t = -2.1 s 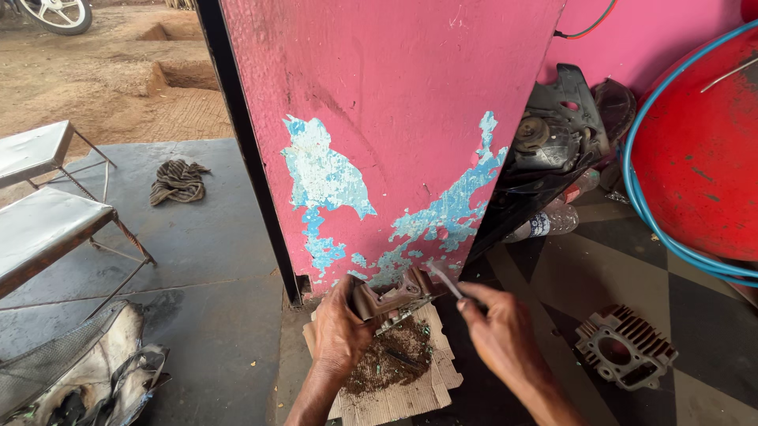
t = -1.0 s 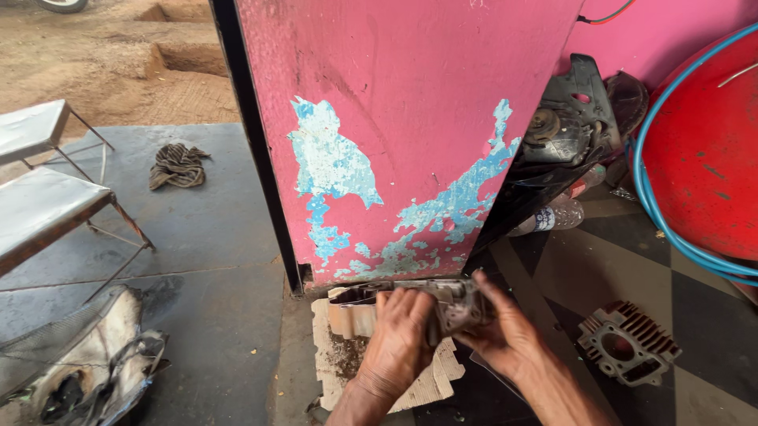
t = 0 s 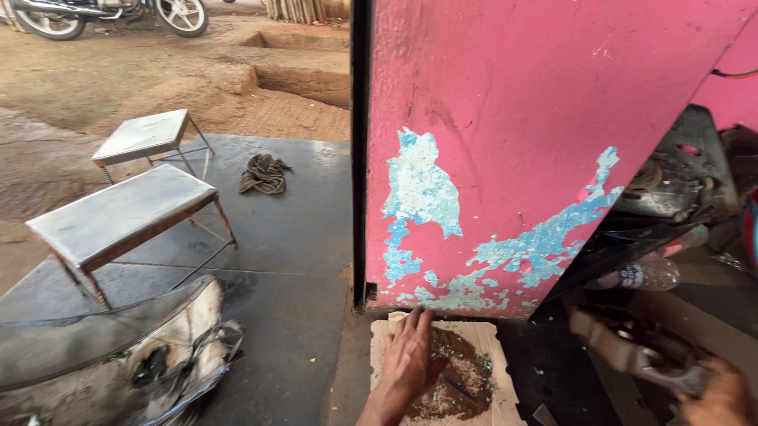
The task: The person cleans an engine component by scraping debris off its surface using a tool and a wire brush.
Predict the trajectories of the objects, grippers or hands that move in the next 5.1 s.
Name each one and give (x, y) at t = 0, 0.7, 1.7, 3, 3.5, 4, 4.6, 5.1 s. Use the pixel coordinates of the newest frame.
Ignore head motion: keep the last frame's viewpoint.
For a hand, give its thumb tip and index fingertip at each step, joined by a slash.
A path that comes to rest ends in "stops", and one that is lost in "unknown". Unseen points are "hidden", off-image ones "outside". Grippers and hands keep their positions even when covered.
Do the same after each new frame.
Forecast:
metal crankcase half: (637, 349) (599, 351) (596, 362) stops
finned engine cylinder block: (732, 423) (732, 423) (732, 423) (701, 418) (688, 407) (546, 369) (414, 390) outside
left hand: (444, 364)/(427, 308) (436, 357)/(416, 302) (436, 357)/(415, 304) (430, 357)/(414, 310) (430, 359)/(417, 312) (408, 353)/(404, 337) (404, 351)/(401, 338) (436, 375)/(415, 349)
right hand: (703, 356)/(690, 357) (635, 377)/(621, 375) (681, 383)/(684, 386) outside/(719, 396) (708, 425)/(707, 381) (597, 381)/(585, 317) (465, 385)/(451, 328) (455, 384)/(483, 341)

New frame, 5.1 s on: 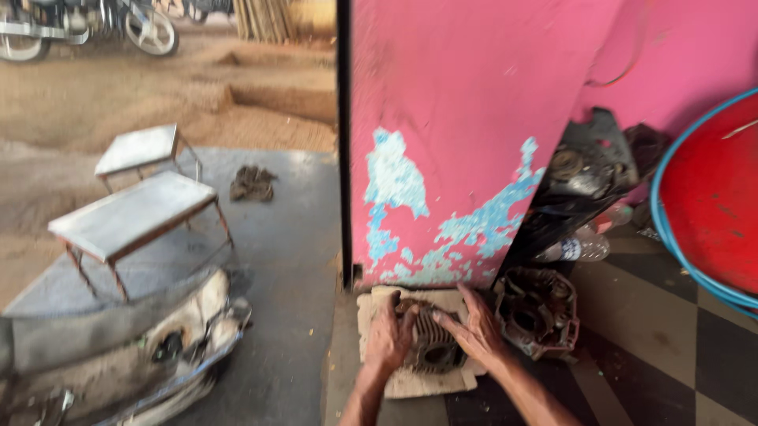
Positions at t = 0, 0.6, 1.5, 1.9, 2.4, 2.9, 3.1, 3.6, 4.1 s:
finned engine cylinder block: (429, 338) (413, 317) (433, 303) stops
long flat-tipped metal scraper: (513, 341) (513, 341) (525, 341) (521, 339) (514, 344) (472, 340) (460, 329) (463, 326) (470, 326)
left hand: (416, 310)/(398, 291) (394, 322)/(369, 305) (416, 303)/(398, 280) (434, 299)/(400, 267) (445, 304)/(411, 264) stops
right hand: (434, 319)/(458, 282) (494, 329)/(497, 323) (509, 361)/(520, 345) (520, 365)/(535, 345) (515, 368)/(525, 358) (475, 372)/(473, 349) (461, 346)/(459, 330) (460, 346)/(461, 334) (464, 357)/(470, 324)

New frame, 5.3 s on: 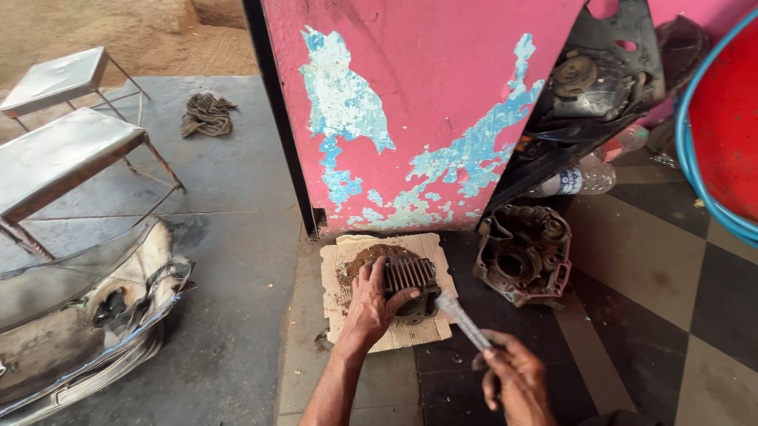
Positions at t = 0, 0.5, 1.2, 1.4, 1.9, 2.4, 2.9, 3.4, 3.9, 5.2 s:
finned engine cylinder block: (409, 288) (411, 293) (372, 282) (371, 280) (368, 277) (365, 279) (369, 279) (381, 275) (386, 270) (389, 274)
long flat-tipped metal scraper: (467, 325) (465, 291) (461, 282) (472, 298) stops
small dark scraping blade: hidden hidden hidden (414, 295) (415, 286) (387, 255) (393, 271) (404, 269) (405, 279) (412, 293)
left hand: (417, 295)/(380, 255) (409, 311)/(395, 258) (370, 296)/(348, 253) (359, 292)/(348, 251) (351, 275)/(338, 250) (350, 276)/(337, 254) (357, 280)/(343, 254) (377, 276)/(362, 243) (378, 276)/(368, 242) (379, 290)/(368, 242)
right hand: (488, 352)/(480, 338) (484, 307)/(478, 300) (453, 295)/(456, 282) (416, 300)/(422, 292) (427, 292)/(421, 284) (400, 268)/(397, 267) (407, 279)/(398, 279) (417, 280)/(412, 276) (418, 295)/(410, 287) (414, 308)/(415, 292)

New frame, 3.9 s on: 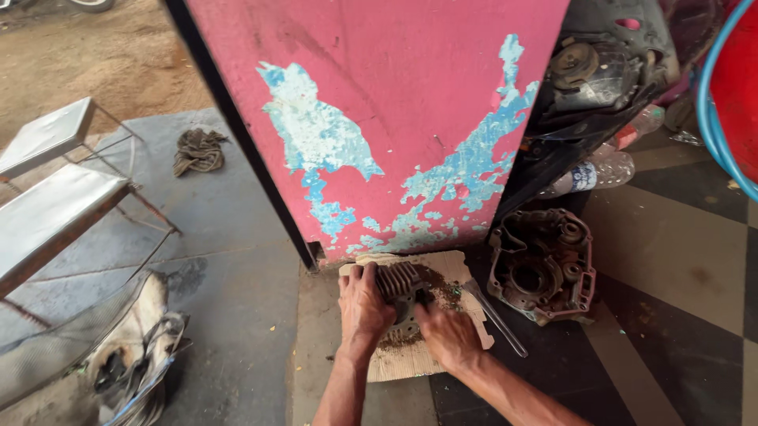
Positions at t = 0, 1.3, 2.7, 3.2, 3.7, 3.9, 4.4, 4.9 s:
small dark scraping blade: (420, 299) (428, 316) (427, 307) (425, 315) (427, 317) (426, 311) (427, 315) (422, 307)
left hand: (390, 303)/(376, 267) (392, 318)/(375, 268) (414, 314)/(397, 258) (420, 307)/(388, 264) (428, 303)/(386, 262) (425, 295)/(388, 264) (406, 278)/(386, 261) (403, 281)/(386, 263)
right hand: (436, 315)/(427, 308) (432, 332)/(432, 314) (436, 322)/(433, 315) (427, 317)/(433, 301) (433, 324)/(437, 312) (431, 323)/(433, 317) (430, 321)/(429, 315) (421, 314)/(420, 306)

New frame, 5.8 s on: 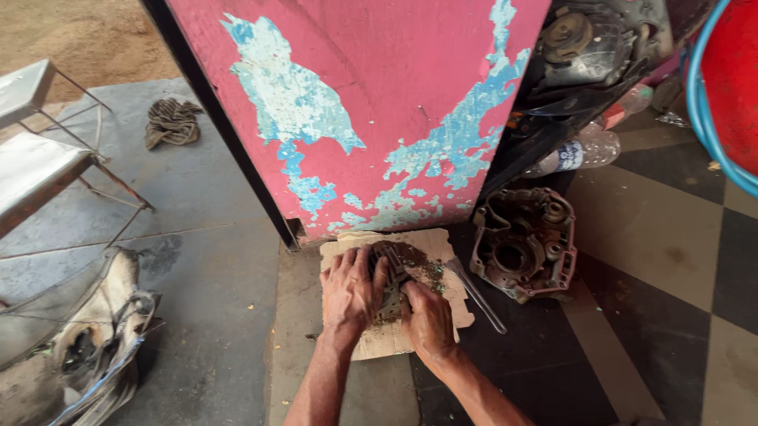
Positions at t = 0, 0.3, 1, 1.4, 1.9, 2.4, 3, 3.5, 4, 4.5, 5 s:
finned engine cylinder block: (386, 284) (386, 283) (388, 281) (390, 282) (388, 281) (388, 281) (386, 284) (386, 279) (383, 279) (372, 278) (377, 305)
small dark scraping blade: (403, 293) (410, 299) (423, 297) (465, 299) (464, 322) (465, 313) (448, 306) (430, 303) (437, 299) stops
left hand: (385, 263)/(368, 247) (384, 261)/(366, 245) (383, 260)/(366, 244) (384, 261)/(368, 247) (386, 261)/(368, 246) (383, 261)/(367, 246) (374, 257)/(368, 246) (371, 256)/(367, 243) (388, 306)/(363, 242) (361, 297)/(367, 262) (375, 349)/(386, 309)
right hand: (402, 303)/(400, 298) (414, 311)/(413, 304) (438, 314)/(439, 312) (470, 314)/(469, 301) (480, 357)/(477, 348) (474, 331)/(476, 330) (459, 318)/(455, 310) (438, 316)/(437, 313) (446, 313)/(444, 309) (445, 312)/(442, 308) (454, 309)/(451, 307)

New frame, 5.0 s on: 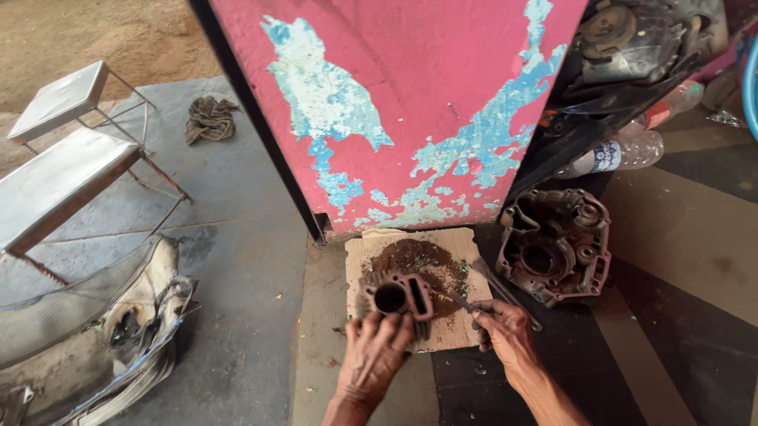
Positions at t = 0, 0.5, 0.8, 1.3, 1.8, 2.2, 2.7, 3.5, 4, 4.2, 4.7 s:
finned engine cylinder block: (397, 305) (406, 293) (411, 283) (411, 282) (410, 281) stops
small dark scraping blade: (459, 302) (452, 285) (436, 265) (430, 265) (431, 250) (428, 251) (425, 252) (428, 252) (435, 263) (440, 274) (430, 268)
left hand: (393, 349)/(406, 310) (424, 329)/(371, 267) (434, 321)/(375, 260) (434, 316)/(374, 255) stops
right hand: (475, 314)/(472, 312) (467, 291)/(461, 284) (440, 261)/(436, 256) (449, 263)/(443, 271) (451, 241)/(436, 246) (451, 239)/(468, 250) (449, 246)/(447, 252) (456, 247)/(446, 258) (459, 254)/(457, 265) (462, 267)/(456, 276) (431, 253)/(426, 257)

